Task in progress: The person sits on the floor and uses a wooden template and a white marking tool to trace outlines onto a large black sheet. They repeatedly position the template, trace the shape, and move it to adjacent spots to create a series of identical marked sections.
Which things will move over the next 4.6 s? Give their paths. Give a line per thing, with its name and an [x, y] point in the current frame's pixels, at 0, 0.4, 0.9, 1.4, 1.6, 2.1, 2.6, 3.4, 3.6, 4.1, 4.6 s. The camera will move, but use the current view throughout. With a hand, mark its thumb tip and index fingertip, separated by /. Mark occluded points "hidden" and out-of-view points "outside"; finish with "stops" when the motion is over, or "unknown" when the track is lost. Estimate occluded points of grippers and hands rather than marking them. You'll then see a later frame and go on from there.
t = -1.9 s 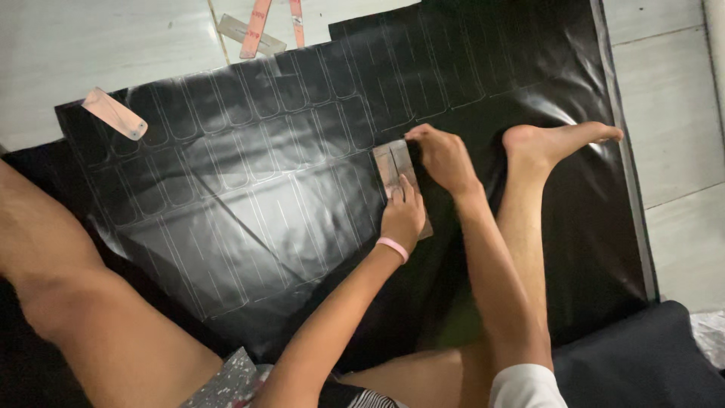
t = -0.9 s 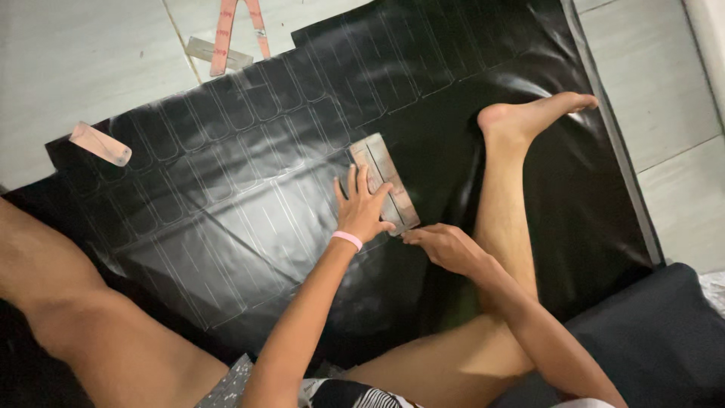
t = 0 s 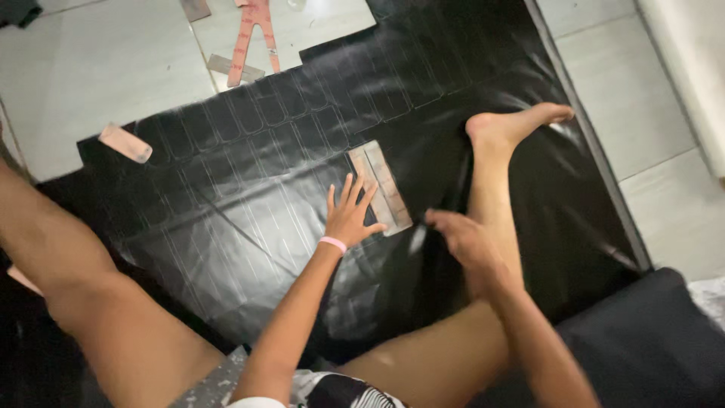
wide rectangular template with centre slit: [379, 188] [340, 224] stops
short pink rounded template: [126, 143] [126, 143] [126, 143] [126, 143] [126, 143] [126, 143] [126, 143] [162, 58] [332, 23] [470, 108] [434, 120]
long pink template with forked end: [23, 279] [23, 279] [23, 279] [23, 279] [23, 279] [75, 241] [165, 212] [259, 214] [334, 183] [420, 84] [414, 61]
left hand: [386, 230]/[373, 183] [339, 276]/[326, 244] [174, 129]/[140, 132] [108, 202]/[88, 210] [103, 227]/[93, 237] [121, 250]/[85, 255] [191, 226]/[172, 224] [249, 239]/[244, 217] [308, 191]/[317, 185] [410, 110]/[412, 77] [419, 96]/[407, 77]
right hand: [443, 227]/[433, 221] [506, 209]/[503, 209] [523, 110]/[528, 155] [483, 102]/[519, 137] [469, 181]/[483, 196] [169, 119]/[174, 88] [202, 103]/[192, 95] [203, 80]/[198, 72] [346, 50]/[348, 43] [469, 129]/[470, 126] [442, 141]/[444, 129]

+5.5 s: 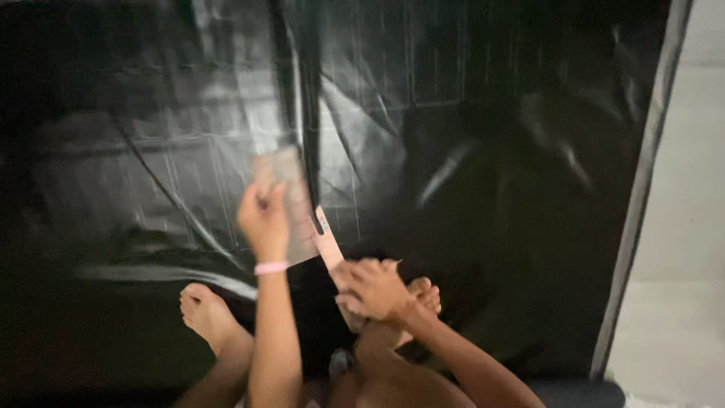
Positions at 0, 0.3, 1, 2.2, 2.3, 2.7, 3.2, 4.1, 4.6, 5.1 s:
wide rectangular template with centre slit: [289, 204] [384, 179] [386, 173] [379, 173] stops
thin marking tool: hidden hidden hidden hidden hidden hidden hidden [404, 126] [382, 232] [412, 222]
left hand: [287, 186]/[269, 186] [366, 177]/[346, 151] [362, 219]/[363, 161] [363, 223]/[359, 161] [362, 224]/[358, 159] [380, 215]/[381, 190] [396, 212]/[387, 195] [377, 196]/[387, 177] [373, 217]/[390, 173] [373, 220]/[367, 156]
right hand: [344, 298]/[337, 269] [398, 226]/[423, 197] [384, 225]/[405, 176] [381, 222]/[400, 176] [381, 222]/[400, 176] [398, 181]/[395, 175] [356, 224]/[348, 219] [422, 150]/[411, 138] [411, 246]/[397, 238] [396, 197]/[388, 188]

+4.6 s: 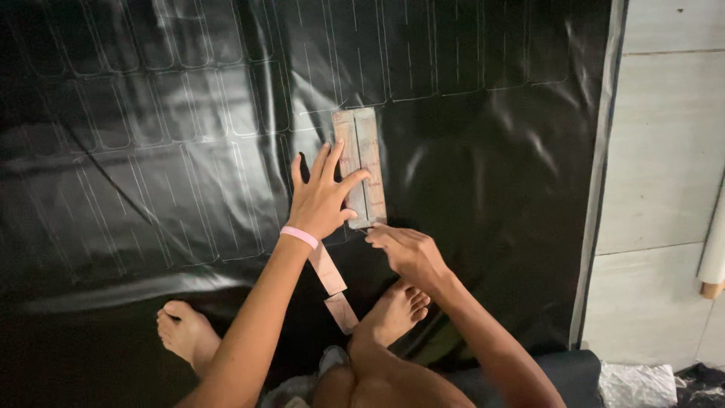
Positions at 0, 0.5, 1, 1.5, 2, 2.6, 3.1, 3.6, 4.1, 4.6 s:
wide rectangular template with centre slit: [360, 168] [357, 168] [405, 160] [401, 159] [401, 161] [400, 156] [401, 161] stops
thin marking tool: [364, 231] [392, 217] [421, 203] [425, 202] [434, 193] [386, 217] [387, 105] [434, 213] [439, 195] [425, 218]
left hand: [353, 217]/[364, 171] [354, 220]/[340, 156] [396, 213]/[403, 159] [398, 213]/[402, 158] [396, 212]/[402, 159] [421, 204]/[412, 194] [425, 183]/[425, 173] [400, 205]/[417, 159] [400, 209]/[402, 147] [401, 210]/[393, 144]
right hand: [395, 242]/[380, 236] [373, 195]/[364, 187] [441, 210]/[433, 203] [448, 207]/[440, 201] [456, 196]/[447, 189] [414, 219]/[396, 215] [422, 110]/[406, 102] [449, 229]/[434, 209] [460, 201]/[448, 193] [441, 230]/[435, 228]

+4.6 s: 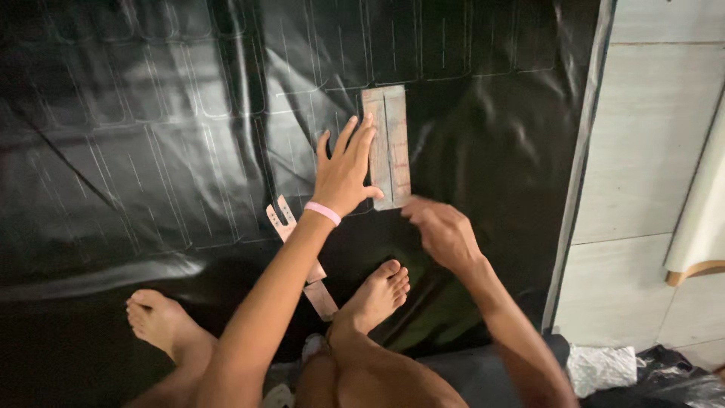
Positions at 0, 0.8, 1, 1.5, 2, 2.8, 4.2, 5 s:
wide rectangular template with centre slit: [386, 147] [387, 156] [387, 156] [387, 156] [387, 156] [387, 156] [417, 130] [406, 119]
left hand: [379, 200]/[371, 132] [357, 131]/[352, 98] [351, 130]/[347, 99] [101, 122]/[97, 89] outside [133, 279]/[125, 255] [307, 212]/[340, 188] [397, 157]/[393, 100]
right hand: [419, 221]/[413, 219] [435, 113]/[449, 82] [475, 91]/[495, 61] [489, 101]/[511, 88] [337, 196]/[338, 186] [243, 266]/[225, 247] [416, 181]/[431, 143] [420, 178]/[435, 135]

